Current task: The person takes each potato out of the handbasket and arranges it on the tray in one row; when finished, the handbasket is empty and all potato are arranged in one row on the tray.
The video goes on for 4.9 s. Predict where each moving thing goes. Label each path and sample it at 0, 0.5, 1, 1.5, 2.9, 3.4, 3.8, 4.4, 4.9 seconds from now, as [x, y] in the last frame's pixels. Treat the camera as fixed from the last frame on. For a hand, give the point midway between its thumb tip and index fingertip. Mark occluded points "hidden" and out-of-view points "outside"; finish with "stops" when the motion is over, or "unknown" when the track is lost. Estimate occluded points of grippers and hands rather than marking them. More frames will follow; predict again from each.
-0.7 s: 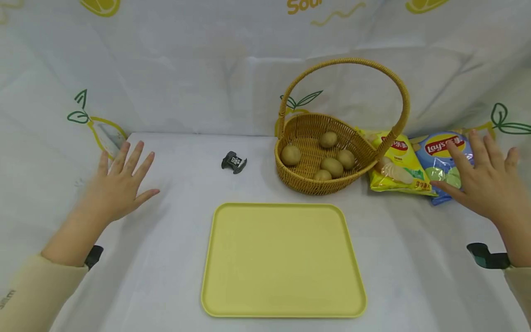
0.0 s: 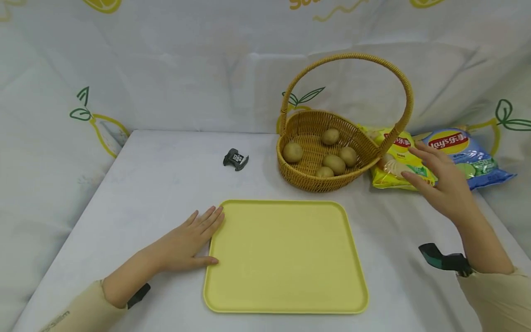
brown potato: [325, 173] [325, 173] [325, 173] [320, 171] [308, 157] [279, 169] [254, 183] [236, 198] [240, 201]
yellow rectangular tray: [285, 254] [285, 253] [287, 248] [287, 240] stops
left hand: [226, 238] [231, 238] [231, 230] [233, 224] [229, 223] unknown
right hand: [415, 159] [355, 160] [332, 164] [324, 169] [318, 156] [291, 170] [263, 184] [240, 195] [246, 199]

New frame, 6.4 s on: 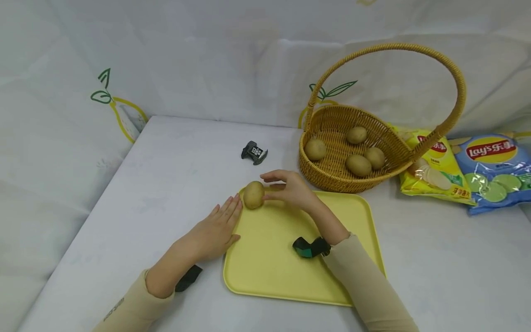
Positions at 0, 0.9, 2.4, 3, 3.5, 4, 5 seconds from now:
brown potato: [358, 165] hidden [357, 166] [355, 163] [354, 155] [346, 151] [306, 167]
right hand: [269, 188] [331, 155] [365, 163] [363, 160] [362, 155] [357, 152] [317, 170]

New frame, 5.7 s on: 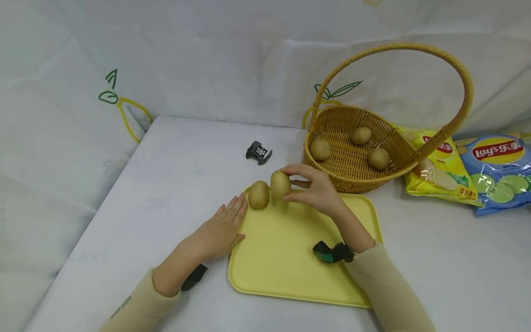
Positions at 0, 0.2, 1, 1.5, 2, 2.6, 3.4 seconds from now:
brown potato: [280, 185] [279, 189] [277, 195] stops
right hand: [290, 187] [288, 190] [285, 195] [285, 195] [289, 187] [325, 150] [379, 144]

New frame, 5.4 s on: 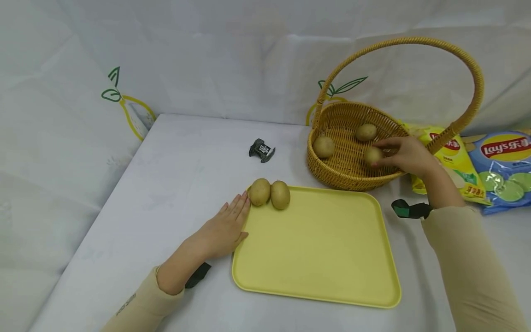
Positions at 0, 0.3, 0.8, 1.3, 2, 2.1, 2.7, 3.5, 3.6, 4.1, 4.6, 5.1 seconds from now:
brown potato: [373, 156] [373, 155] [366, 154] [358, 154] [341, 160] [338, 161] [324, 169] [302, 185] [301, 188] [299, 195] stops
right hand: [379, 153] [379, 152] [372, 152] [364, 153] [349, 157] [346, 159] [333, 170] [309, 186] [308, 188] stops

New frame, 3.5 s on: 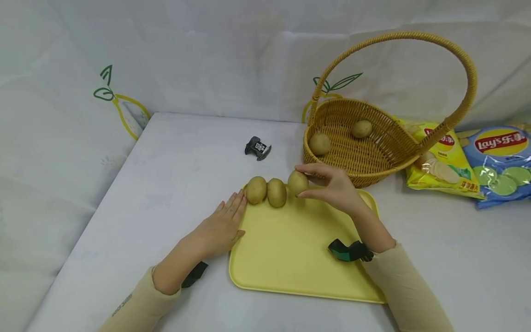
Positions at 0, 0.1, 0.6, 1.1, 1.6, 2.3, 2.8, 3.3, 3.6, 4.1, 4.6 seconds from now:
right hand: [305, 184] [304, 186] [301, 192] [301, 190] [303, 188] [324, 153] [331, 135] [332, 136] [329, 141] [325, 149] [326, 149]

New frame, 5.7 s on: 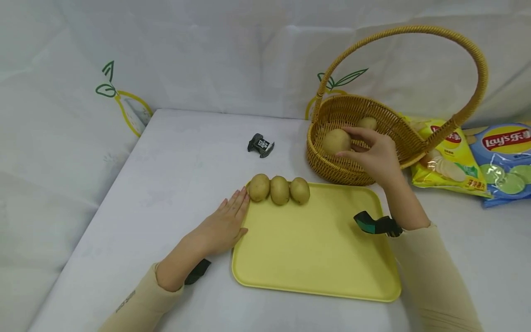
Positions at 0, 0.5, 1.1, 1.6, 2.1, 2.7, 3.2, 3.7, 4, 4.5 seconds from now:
brown potato: [337, 143] [342, 160] [339, 179] [334, 195] [324, 197] stops
right hand: [347, 141] [352, 158] [350, 180] [344, 193] [334, 195] [331, 193] [340, 192] [351, 183] [361, 166] [374, 128]

